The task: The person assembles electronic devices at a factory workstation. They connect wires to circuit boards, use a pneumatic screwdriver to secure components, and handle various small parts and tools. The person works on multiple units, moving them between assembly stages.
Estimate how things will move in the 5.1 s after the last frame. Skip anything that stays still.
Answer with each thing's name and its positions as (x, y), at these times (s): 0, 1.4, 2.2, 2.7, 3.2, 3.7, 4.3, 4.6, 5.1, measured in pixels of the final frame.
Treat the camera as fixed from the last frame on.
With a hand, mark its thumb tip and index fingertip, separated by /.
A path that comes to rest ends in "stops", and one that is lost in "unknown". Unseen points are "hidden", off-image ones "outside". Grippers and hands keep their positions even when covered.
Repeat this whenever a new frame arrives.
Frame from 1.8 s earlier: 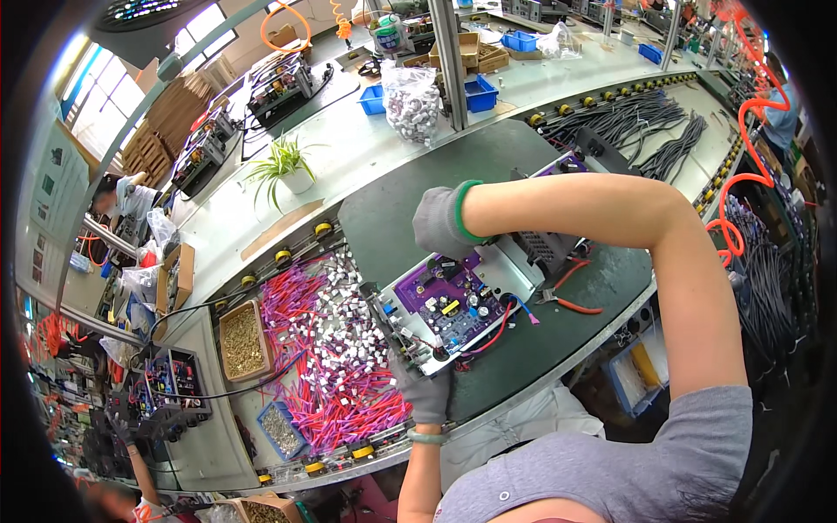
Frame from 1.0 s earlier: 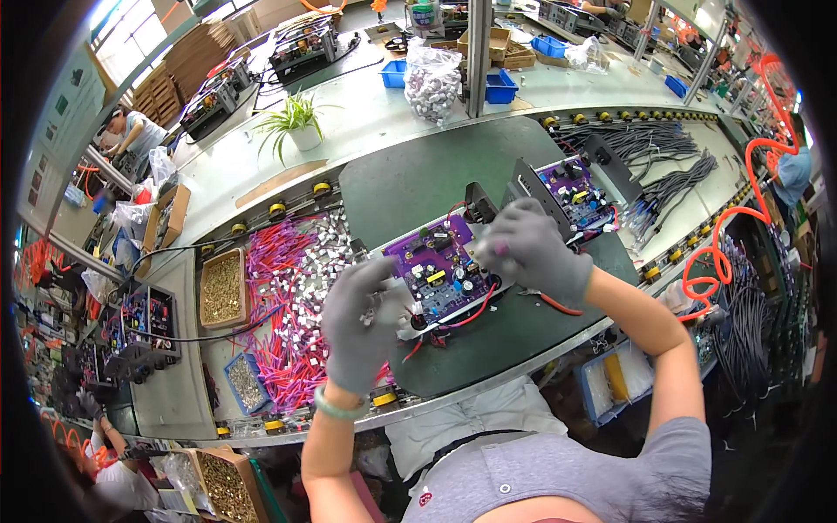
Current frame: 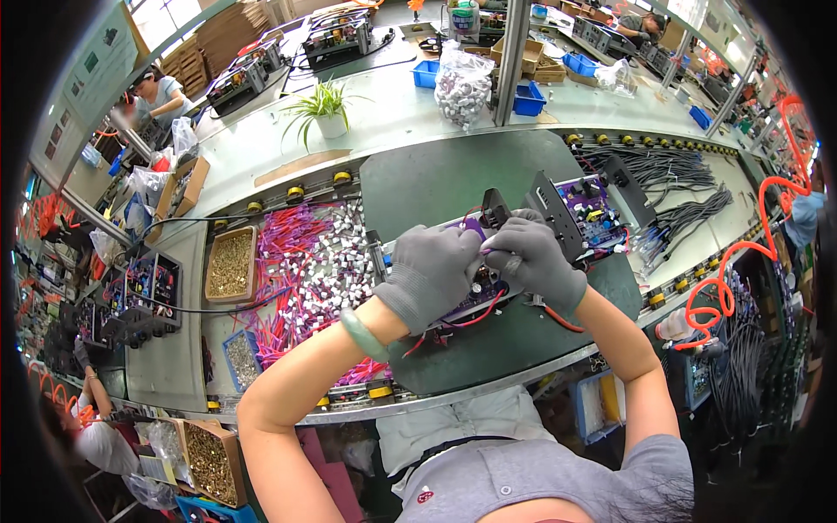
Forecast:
left hand: (479, 254)/(467, 252) (401, 245)/(401, 244) (494, 247)/(481, 268) (495, 265)/(480, 267) (429, 312)/(415, 281) (426, 316)/(416, 311) (434, 287)/(424, 288) (430, 310)/(421, 308) (431, 364)/(436, 353)
right hand: (490, 258)/(492, 250) (476, 290)/(475, 284) (495, 249)/(493, 243) (494, 260)/(500, 256) (492, 250)/(492, 254) (490, 254)/(490, 256) (471, 266)/(475, 265) (464, 307)/(476, 295) (446, 372)/(454, 369)

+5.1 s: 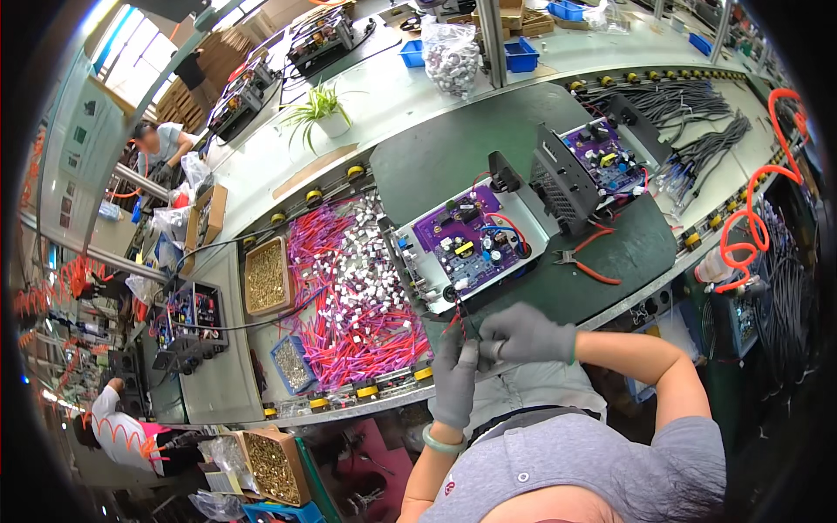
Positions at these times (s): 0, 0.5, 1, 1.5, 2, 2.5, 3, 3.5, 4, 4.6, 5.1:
left hand: (465, 340)/(470, 327) (469, 337)/(483, 339) (414, 327)/(409, 328) (406, 239)/(403, 241) (401, 243)/(398, 249) (408, 237)/(404, 243) (365, 231)/(377, 224) (401, 239)/(388, 228) (400, 277)/(405, 243) (406, 262)/(383, 237) (406, 261)/(384, 230)
right hand: (483, 345)/(491, 341) (490, 372)/(489, 368) (482, 318)/(458, 316) (452, 285)/(450, 279) (451, 288)/(450, 283) (444, 288)/(443, 281) (413, 249)/(412, 248) (425, 253)/(421, 249) (434, 252)/(426, 246) (432, 252)/(435, 245) (420, 240)/(425, 242)

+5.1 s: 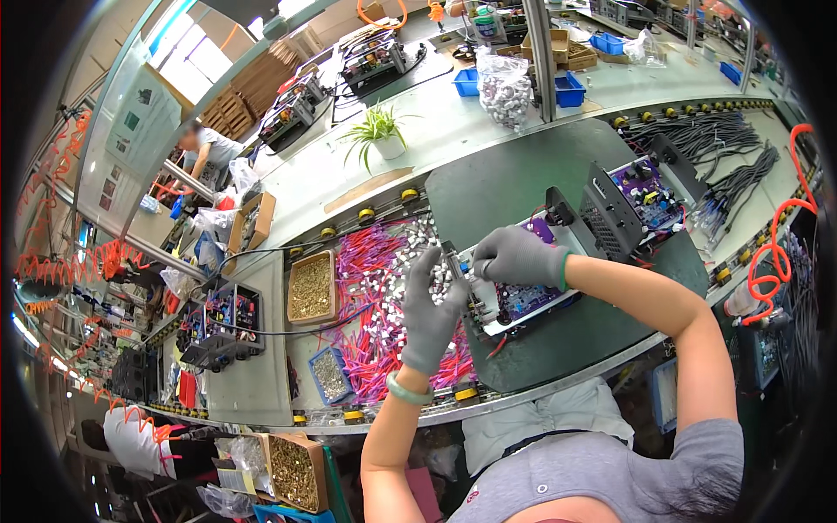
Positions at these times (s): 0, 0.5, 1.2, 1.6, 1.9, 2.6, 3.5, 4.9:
left hand: (466, 283)/(447, 252) (471, 305)/(447, 261) (476, 300)/(451, 258) (390, 307)/(382, 306) (401, 309)/(395, 308) (397, 287)/(398, 288) (495, 262)/(485, 256) (460, 257)/(461, 241)
right hand: (480, 264)/(483, 267) (487, 270)/(481, 281) (481, 276)/(488, 278) (538, 255)/(522, 244) (538, 262)/(526, 254) (529, 264)/(518, 255) (521, 269)/(510, 264) (478, 261)/(473, 251)

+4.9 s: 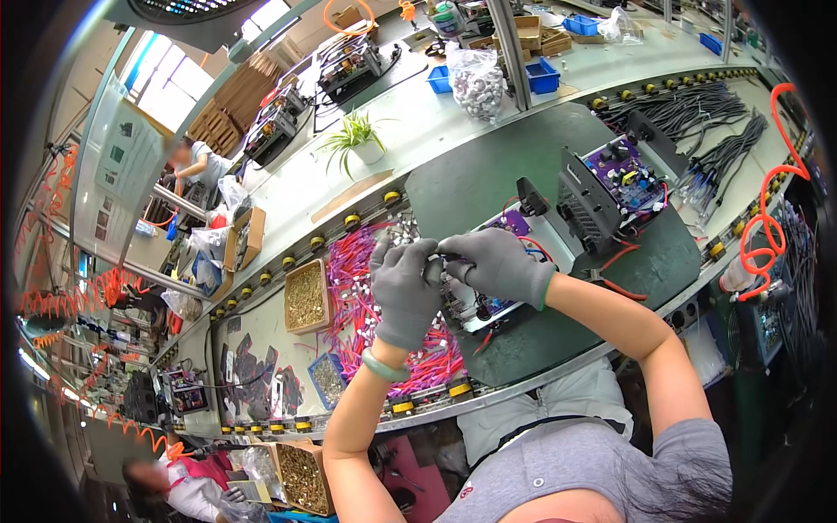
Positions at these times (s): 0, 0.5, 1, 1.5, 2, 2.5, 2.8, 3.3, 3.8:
short red and purple connector wire: hidden hidden hidden hidden hidden hidden (387, 371) (340, 331) hidden
left hand: (435, 258)/(433, 241) (445, 283)/(436, 258) (445, 281)/(441, 272) (384, 307)/(387, 304) (393, 339)/(388, 334) (404, 366)/(395, 361) (395, 373)/(390, 369) (360, 331)/(364, 331) (465, 243)/(468, 240)
right hand: (453, 260)/(448, 250) (462, 253)/(458, 250) (457, 260)/(455, 252) (500, 198)/(474, 183) (535, 182)/(519, 176) (540, 181)/(523, 174) (523, 176)/(512, 172) (525, 175)/(517, 162) (476, 241)/(469, 235)

